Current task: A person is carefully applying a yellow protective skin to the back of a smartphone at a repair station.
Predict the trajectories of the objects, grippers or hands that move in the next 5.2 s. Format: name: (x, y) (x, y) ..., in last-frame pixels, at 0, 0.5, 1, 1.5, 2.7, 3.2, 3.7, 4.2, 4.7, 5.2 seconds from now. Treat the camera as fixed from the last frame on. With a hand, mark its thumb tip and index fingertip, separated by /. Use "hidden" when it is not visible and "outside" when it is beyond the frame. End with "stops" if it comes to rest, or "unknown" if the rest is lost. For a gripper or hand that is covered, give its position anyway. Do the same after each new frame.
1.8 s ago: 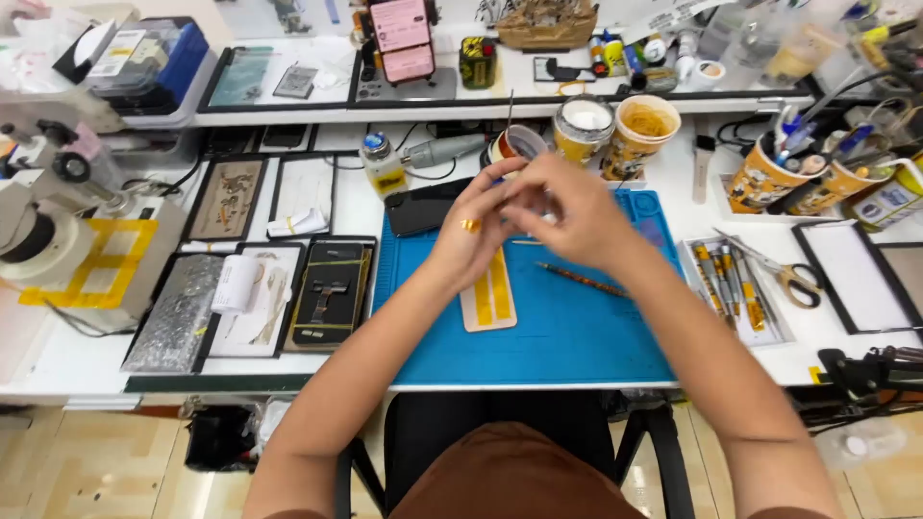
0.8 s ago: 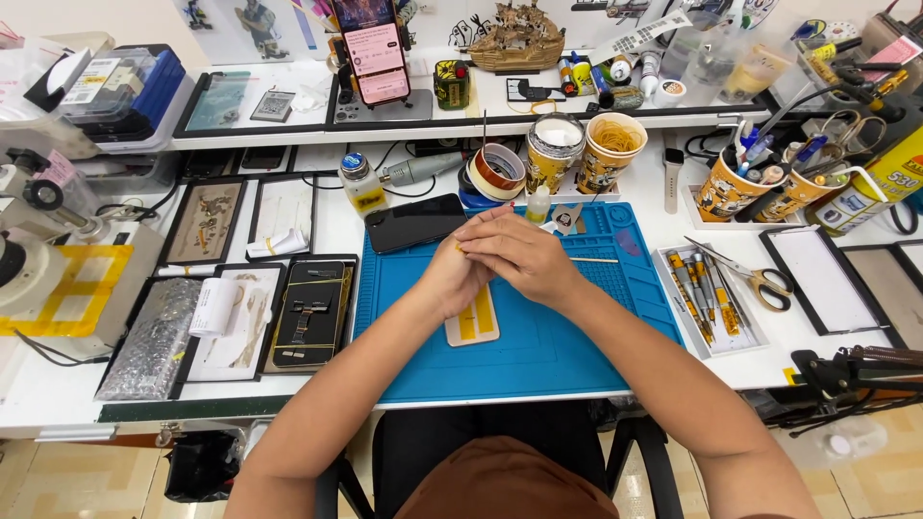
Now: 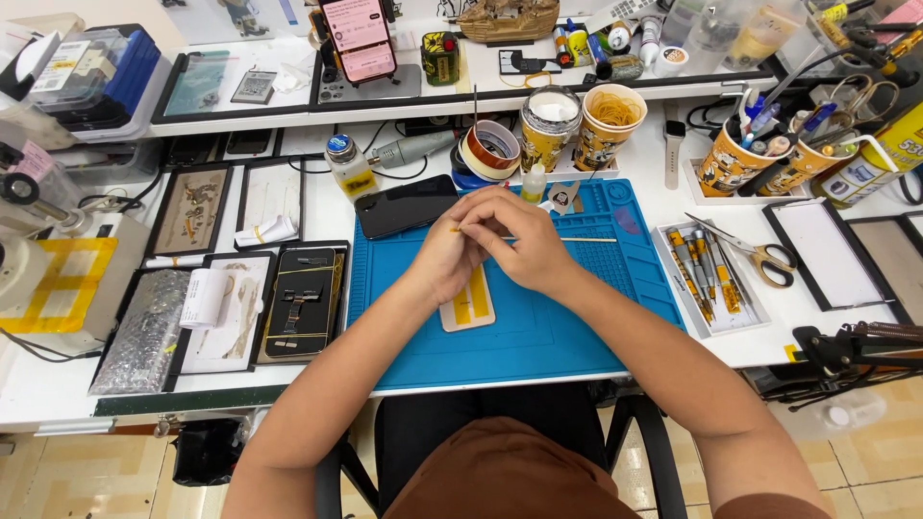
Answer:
craft knife with orange-black patterned handle: (545, 265) (545, 265) (545, 265) (545, 265) (545, 265) (545, 265) (545, 265) (545, 265) (537, 291) (533, 283)
small scrap of yellow tape: (456, 226) (487, 182) (495, 177) (498, 180) hidden hidden hidden hidden hidden hidden
left hand: (478, 199)/(500, 190) (474, 177)/(486, 170) (493, 181)/(497, 169) (494, 182)/(494, 173) (502, 198)/(505, 183) (486, 188)/(491, 184) (468, 190)/(476, 184) (501, 478)/(508, 480) (299, 433)/(276, 453) (301, 455)/(281, 455)
right hand: (465, 223)/(462, 224) (501, 184)/(492, 186) (507, 179)/(498, 181) (505, 181)/(496, 184) (507, 181)/(504, 191) (508, 175)/(490, 183) (493, 201)/(479, 185) (521, 270)/(529, 257) (519, 274)/(515, 265) (516, 266)/(520, 261)

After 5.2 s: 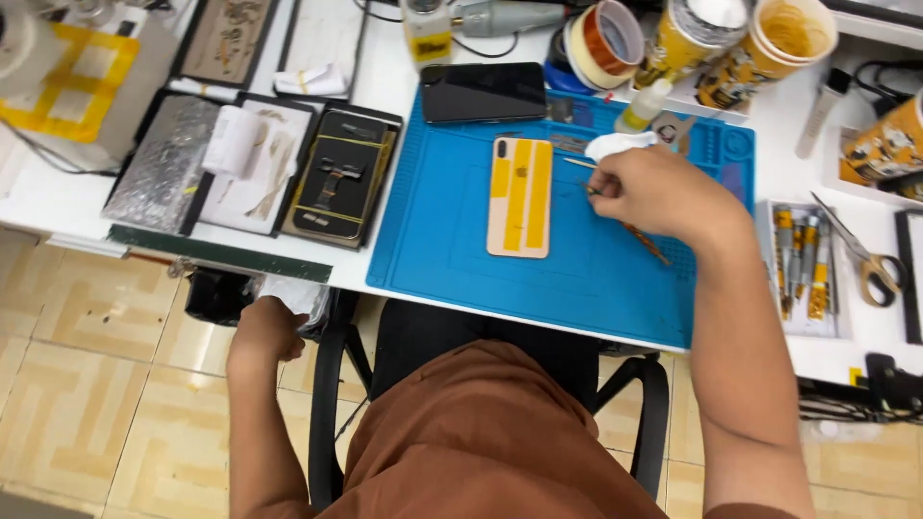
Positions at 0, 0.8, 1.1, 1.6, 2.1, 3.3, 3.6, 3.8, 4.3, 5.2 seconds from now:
gold smartphone with yellow tape strips: (519, 198) (529, 192) (529, 178) (571, 80) (550, 111) (536, 109) (539, 117) stops
craft knife with orange-black patterned handle: (642, 239) (630, 228) (624, 230) (809, 63) hidden hidden hidden hidden hidden hidden
small scrap of yellow tape: hidden hidden hidden hidden hidden hidden hidden (542, 135) (500, 146) (496, 148)
left hand: (307, 331)/(287, 325) (572, 232)/(534, 156) (570, 218)/(493, 138) (618, 113)/(580, 32) (510, 46)/(578, 4) (500, 52)/(552, 1) (503, 57)/(566, 37) (515, 57)/(578, 52) stops
right hand: (594, 203)/(599, 198) (598, 163)/(586, 160) (598, 156)/(587, 157) (748, 58)/(733, 36) (596, 140)/(572, 108) (569, 155)/(542, 118) (592, 141)/(566, 103) (560, 168)/(531, 151) (570, 173)/(539, 137) (576, 167)/(540, 127)

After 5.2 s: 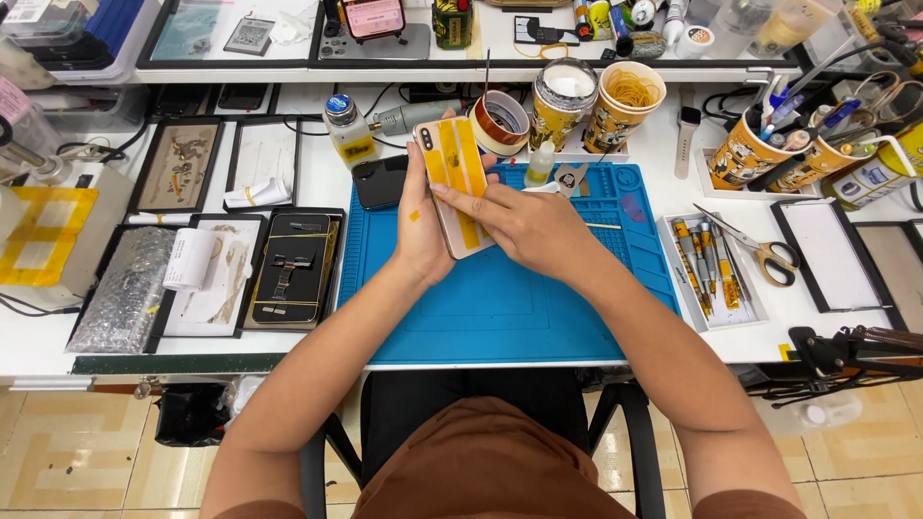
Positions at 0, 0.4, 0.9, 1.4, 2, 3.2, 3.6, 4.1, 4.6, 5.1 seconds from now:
right hand: (480, 218)/(442, 193) (479, 215)/(443, 186) (477, 216)/(443, 191) (482, 213)/(447, 191) (469, 238)/(436, 221) (482, 208)/(447, 184) (485, 207)/(455, 184) (473, 229)/(435, 204) (476, 211)/(444, 174) (480, 217)/(447, 193)

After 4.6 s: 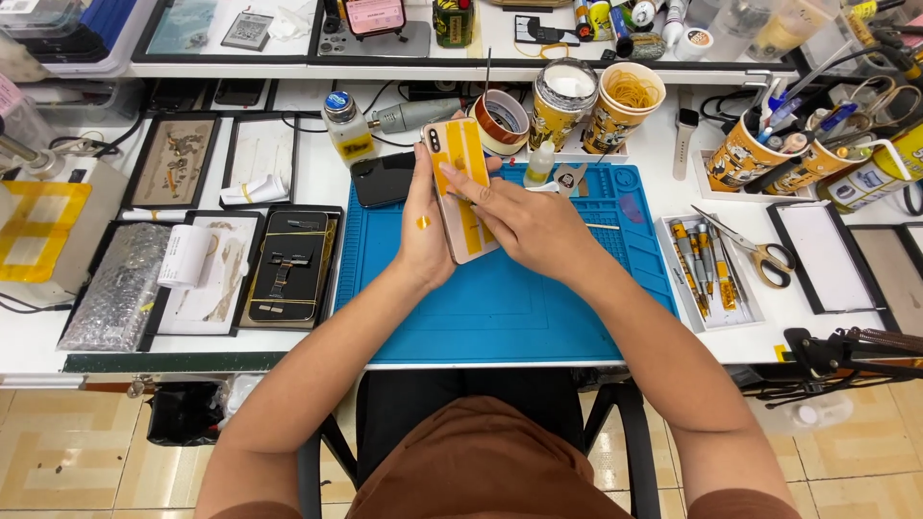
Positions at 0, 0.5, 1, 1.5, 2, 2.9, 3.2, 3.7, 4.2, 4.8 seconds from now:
left hand: (420, 145)/(471, 129) (416, 149)/(473, 135) (418, 145)/(475, 133) (419, 150)/(475, 135) (413, 155)/(471, 146) (427, 149)/(477, 132) (422, 148)/(481, 133) (411, 152)/(472, 146) (415, 146)/(473, 133) (427, 153)/(488, 141)
right hand: (478, 211)/(446, 173) (481, 217)/(448, 192) (488, 213)/(451, 190) (485, 211)/(452, 190) (463, 244)/(430, 233) (482, 207)/(453, 164) (489, 203)/(455, 178) (466, 247)/(432, 239) (486, 204)/(458, 155) (484, 212)/(450, 187)

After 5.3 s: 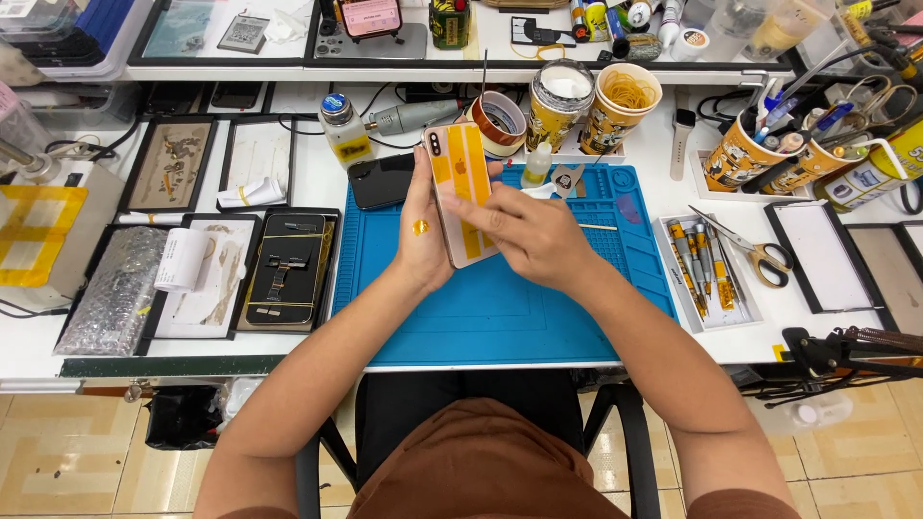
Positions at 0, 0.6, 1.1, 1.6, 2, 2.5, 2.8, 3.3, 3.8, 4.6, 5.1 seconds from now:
gold smartphone with yellow tape strips: (460, 195) (476, 187) (479, 191) (478, 193) (484, 192) (488, 193) (478, 193) (476, 188) (490, 212) (503, 233) (490, 244)
craft knife with orange-black patterned handle: hidden hidden (486, 192) hidden hidden hidden hidden hidden hidden (576, 284) (570, 281)
small scrap of yellow tape: (420, 226) (423, 221) (422, 226) (426, 231) (431, 231) (429, 227) (426, 230) (424, 223) (443, 214) hidden hidden
left hand: (416, 155)/(477, 143) (422, 150)/(481, 145) (420, 148)/(476, 132) (421, 152)/(481, 136) (431, 149)/(486, 138) (435, 151)/(488, 140) (430, 159)/(485, 153) (425, 152)/(475, 147) (445, 156)/(472, 149) (505, 203)/(474, 160) (493, 206)/(479, 179)
right hand: (484, 217)/(450, 198) (485, 235)/(439, 232) (491, 203)/(468, 151) (489, 200)/(462, 163) (489, 202)/(462, 161) (497, 197)/(461, 172) (477, 231)/(442, 225) (482, 237)/(438, 224) (540, 192)/(533, 169) (540, 246)/(537, 221) (483, 201)/(477, 183)

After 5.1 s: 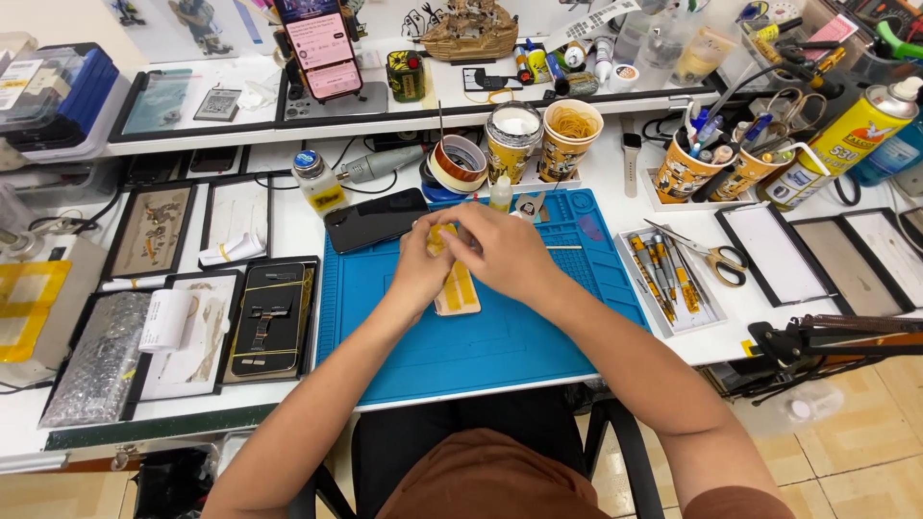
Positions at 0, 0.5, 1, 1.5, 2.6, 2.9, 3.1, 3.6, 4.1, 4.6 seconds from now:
gold smartphone with yellow tape strips: (454, 274) (452, 273) (457, 272) (455, 308) (470, 276) stops
left hand: (458, 239)/(443, 215) (470, 251)/(461, 229) (485, 273)/(476, 250) (381, 249)/(384, 262) (439, 217)/(458, 204) (431, 203)/(445, 195) (415, 188)/(423, 179) (448, 195)/(439, 178) (449, 197)/(449, 183) (449, 200)/(449, 190)
right hand: (446, 235)/(439, 220) (296, 448)/(297, 452) (295, 475)/(285, 430) (370, 318)/(376, 283) (431, 251)/(414, 249) (432, 239)/(422, 234) (451, 195)/(446, 188) (452, 191)/(447, 172) (453, 193)/(454, 161) (455, 190)/(454, 177)

